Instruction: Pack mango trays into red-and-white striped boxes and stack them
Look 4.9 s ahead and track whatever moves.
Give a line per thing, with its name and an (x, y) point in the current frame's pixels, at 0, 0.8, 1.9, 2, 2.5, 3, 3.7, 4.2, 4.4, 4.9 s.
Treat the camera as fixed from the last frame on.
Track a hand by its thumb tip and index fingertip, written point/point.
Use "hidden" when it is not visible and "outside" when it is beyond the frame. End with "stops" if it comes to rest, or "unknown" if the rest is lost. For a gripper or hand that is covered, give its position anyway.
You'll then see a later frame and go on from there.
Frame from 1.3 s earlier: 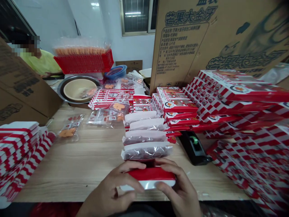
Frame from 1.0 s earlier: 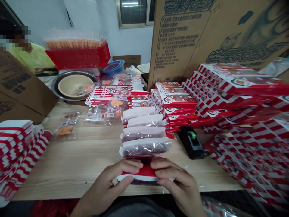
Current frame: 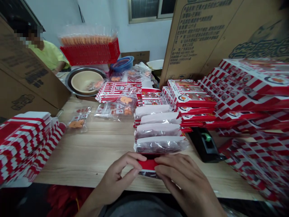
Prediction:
red-and-white striped mango box: (149, 166) (158, 167) (172, 165) (173, 167) (175, 167) (172, 169) (171, 177) (91, 169) (94, 155) (94, 155)
red-and-white striped mango box: (161, 146) (161, 146) (161, 146) (161, 146) (161, 146) (161, 146) (161, 146) (161, 146) (160, 148) (160, 157)
left hand: (136, 170)/(140, 169) (143, 181)/(144, 173) (146, 170)/(153, 170) (146, 171)/(152, 170) (153, 169)/(155, 170) (153, 170)/(157, 170) (159, 176)/(167, 170) (72, 152)/(72, 147) (99, 148)/(100, 141) (132, 151)/(135, 152)
right hand: (159, 171)/(153, 170) (172, 174)/(163, 166) (221, 151)/(219, 155) (229, 158)/(220, 159) (213, 158)/(211, 161) (202, 190)/(194, 191) (160, 171)/(166, 187) (179, 149)/(183, 139) (176, 151)/(181, 141) (177, 157)/(180, 146)

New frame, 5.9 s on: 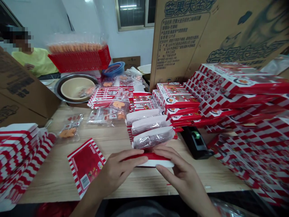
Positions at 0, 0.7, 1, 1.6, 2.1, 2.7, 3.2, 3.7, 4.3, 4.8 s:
red-and-white striped mango box: (150, 160) (139, 159) (139, 158) (133, 158) (137, 159) (140, 158) (150, 154) (150, 154) (154, 159) (158, 163)
left hand: (132, 163)/(148, 158) (131, 166)/(139, 158) (130, 166)/(132, 152) (127, 165)/(127, 158) (127, 166)/(124, 161) (127, 164)/(132, 161) (137, 161)/(142, 158) (137, 162)/(143, 160) (141, 165)/(148, 163) (144, 168)/(150, 168)
right hand: (157, 164)/(153, 151) (146, 162)/(142, 159) (147, 159)/(143, 159) (140, 158)/(133, 158) (132, 164)/(129, 164) (152, 162)/(148, 160) (168, 156)/(160, 154) (169, 156)/(166, 157) (170, 163)/(167, 164) (186, 159)/(179, 156)

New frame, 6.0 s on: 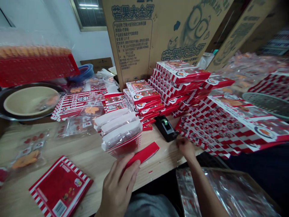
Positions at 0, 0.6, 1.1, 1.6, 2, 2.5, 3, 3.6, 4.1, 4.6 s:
red-and-white striped mango box: (141, 157) (144, 160) (143, 159) (146, 160) (145, 156) (130, 165) (56, 198) (63, 186) stops
red-and-white striped mango box: (122, 139) (122, 139) (122, 139) (122, 139) (122, 139) (122, 139) (122, 139) (133, 149) (134, 146) (139, 138)
left hand: (133, 169)/(139, 162) (136, 172)/(140, 161) (142, 173)/(144, 170) (137, 170)/(143, 172) (134, 169)/(140, 166) (118, 182)/(123, 159) (68, 206)/(64, 193) (112, 151)/(116, 142) (117, 158)/(126, 140) (131, 144)/(137, 151)
right hand: (177, 135)/(178, 141) (146, 160)/(162, 143) (155, 169)/(155, 148) (147, 179)/(149, 186) (144, 163)/(149, 174) (141, 164)/(146, 171) (143, 137)/(144, 128) (147, 148)/(144, 142) (152, 142)/(149, 140) (146, 141)/(142, 138)

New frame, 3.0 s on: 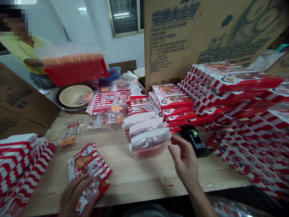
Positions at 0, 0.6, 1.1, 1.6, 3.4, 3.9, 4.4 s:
red-and-white striped mango box: (87, 178) (92, 170) stops
red-and-white striped mango box: (150, 142) (160, 156) (164, 153) (171, 147) (176, 156) (183, 156) (191, 155)
left hand: (96, 189)/(93, 177) (137, 152)/(139, 143) (144, 160)/(152, 144) (160, 150)/(166, 159) (163, 163)/(167, 155) unknown
right hand: (170, 145)/(172, 135) (174, 158)/(171, 150) (181, 153)/(179, 150) (175, 150)/(171, 146) (222, 146)/(210, 142) (210, 149)/(207, 151) (206, 152)/(206, 156)

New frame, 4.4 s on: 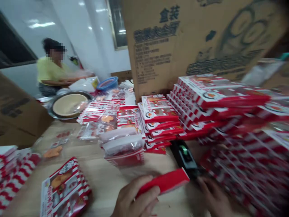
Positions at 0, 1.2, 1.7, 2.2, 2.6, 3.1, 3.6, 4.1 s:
red-and-white striped mango box: (163, 183) (165, 184) (111, 186) (67, 188) (98, 167) stops
red-and-white striped mango box: (125, 149) (125, 149) (125, 149) (125, 149) (125, 149) (171, 170) (188, 185) (181, 187)
right hand: (195, 174)/(197, 179) (167, 180)/(173, 168) (184, 179)/(180, 171) (211, 182)/(209, 172) (174, 165)/(168, 154) (189, 180)/(194, 166) (204, 178)/(204, 175) (201, 174)/(200, 173)

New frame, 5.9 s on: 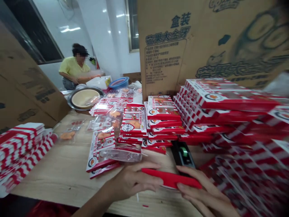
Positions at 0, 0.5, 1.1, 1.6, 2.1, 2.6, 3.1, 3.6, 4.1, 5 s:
red-and-white striped mango box: (171, 180) (169, 166) (175, 167) (180, 169) (182, 162) (78, 135) (98, 148) stops
red-and-white striped mango box: (121, 155) (121, 155) (121, 155) (121, 155) (121, 155) (120, 167) (147, 176) (153, 179) (152, 183) (149, 181)
left hand: (154, 190)/(166, 183) (156, 166)/(163, 162) (163, 168)/(170, 165) (169, 173)/(174, 170) (176, 172)/(181, 157) (77, 157)/(73, 152) (124, 172)/(121, 158) (134, 165)/(138, 148) (142, 171)/(154, 180) (138, 183)/(144, 181)
right hand: (189, 202)/(181, 190) (207, 171)/(202, 174) (200, 180)/(196, 184) (212, 195)/(207, 203) (177, 175)/(180, 194) (134, 180)/(131, 166) (163, 179)/(178, 164) (181, 182)/(183, 165) (166, 185)/(169, 189) (172, 195)/(163, 187)

